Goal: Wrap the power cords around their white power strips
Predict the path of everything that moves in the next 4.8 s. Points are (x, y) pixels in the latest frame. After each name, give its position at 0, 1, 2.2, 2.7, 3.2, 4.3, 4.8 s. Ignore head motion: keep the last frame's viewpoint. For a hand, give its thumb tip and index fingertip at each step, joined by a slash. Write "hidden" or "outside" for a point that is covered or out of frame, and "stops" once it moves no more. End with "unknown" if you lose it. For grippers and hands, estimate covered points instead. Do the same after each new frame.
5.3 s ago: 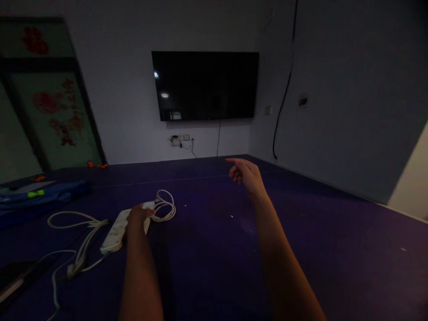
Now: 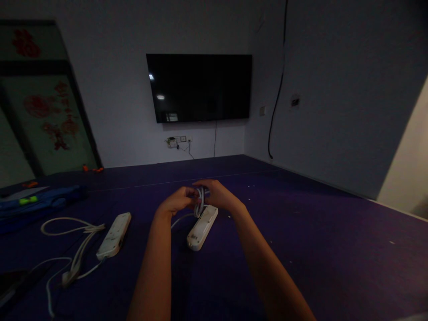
left hand: (202, 205)/(201, 202) (191, 203)/(195, 198) (192, 195)/(195, 188) (196, 196)/(199, 189) (194, 195)/(196, 187) (200, 196)/(201, 190) (206, 193)/(204, 190)
right hand: (200, 201)/(191, 187) (205, 194)/(201, 185) (202, 206)/(201, 185) (201, 202)/(203, 194) (201, 205)/(198, 181) (199, 208)/(192, 178) (199, 204)/(193, 179)

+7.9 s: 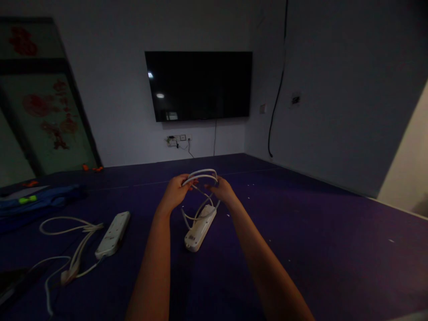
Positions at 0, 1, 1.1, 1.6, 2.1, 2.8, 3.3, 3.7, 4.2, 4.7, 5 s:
left hand: (195, 180)/(198, 181) (201, 189)/(203, 191) (202, 190)/(204, 191) (191, 187)/(195, 184) (171, 166)/(171, 166) (160, 159)/(159, 165) (158, 157)/(159, 166) (175, 158)/(173, 161) (207, 213)/(205, 198) (203, 227)/(202, 219) (201, 231)/(202, 223)

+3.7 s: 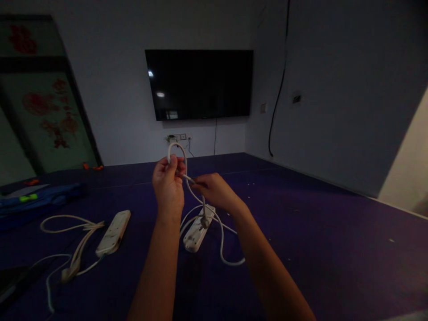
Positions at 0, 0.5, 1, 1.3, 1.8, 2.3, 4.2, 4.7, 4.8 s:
left hand: (175, 156)/(174, 159) (207, 212)/(206, 197) (204, 226)/(203, 217) (202, 230)/(203, 222) (215, 240)/(211, 229) (228, 253)/(219, 238) (197, 209)/(202, 205) (190, 171)/(186, 169) (193, 171)/(188, 170)
right hand: (193, 186)/(193, 193) (252, 157)/(246, 159) (255, 173)/(251, 180) (254, 184)/(251, 190) (256, 194)/(270, 188) unknown

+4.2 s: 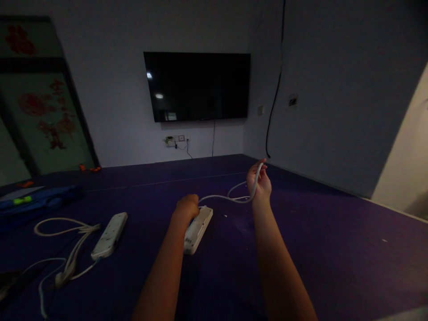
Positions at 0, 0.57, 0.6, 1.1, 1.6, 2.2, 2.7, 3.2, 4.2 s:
white power strip with blue sockets and cord: (198, 230) (198, 230) (198, 230) (198, 230) (198, 230) (198, 230) (201, 225) (200, 221) (186, 186)
left hand: (194, 211)/(199, 207) (186, 173)/(182, 172) (189, 174)/(184, 173) (216, 189)/(215, 186) (240, 215)/(242, 212) (218, 209)/(219, 201) (211, 241)/(205, 223) (206, 222)/(202, 215) (178, 181)/(195, 182)
right hand: (260, 167)/(267, 161) (238, 184)/(238, 188) (238, 186)/(239, 191) (237, 169)/(236, 179) (230, 161)/(212, 176) (234, 168)/(236, 161) unknown

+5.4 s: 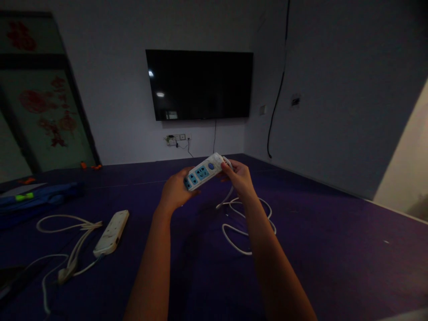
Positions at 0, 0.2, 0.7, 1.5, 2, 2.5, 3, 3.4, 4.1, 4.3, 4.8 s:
white power strip with blue sockets and cord: (200, 175) (194, 173) (198, 177) (156, 161) (178, 173) (192, 195) (199, 190) (201, 177) (176, 166) (179, 167) (191, 187)
left hand: (201, 193)/(196, 170) (195, 192)/(188, 169) (198, 192)/(192, 173) (168, 171)/(147, 164) (174, 186)/(172, 172) (180, 210)/(188, 186) (189, 208)/(197, 183) (196, 196)/(193, 171) (177, 180)/(167, 164) (179, 181)/(170, 164) (182, 204)/(187, 182)
right hand: (221, 164)/(216, 163) (224, 163)/(218, 159) (225, 160)/(211, 168) (199, 183)/(197, 189) (193, 189)/(196, 197) (220, 163)/(218, 169) (214, 168)/(214, 179) (209, 176)/(208, 175) (202, 178)/(208, 188) (202, 179)/(205, 188) (208, 180)/(212, 181)

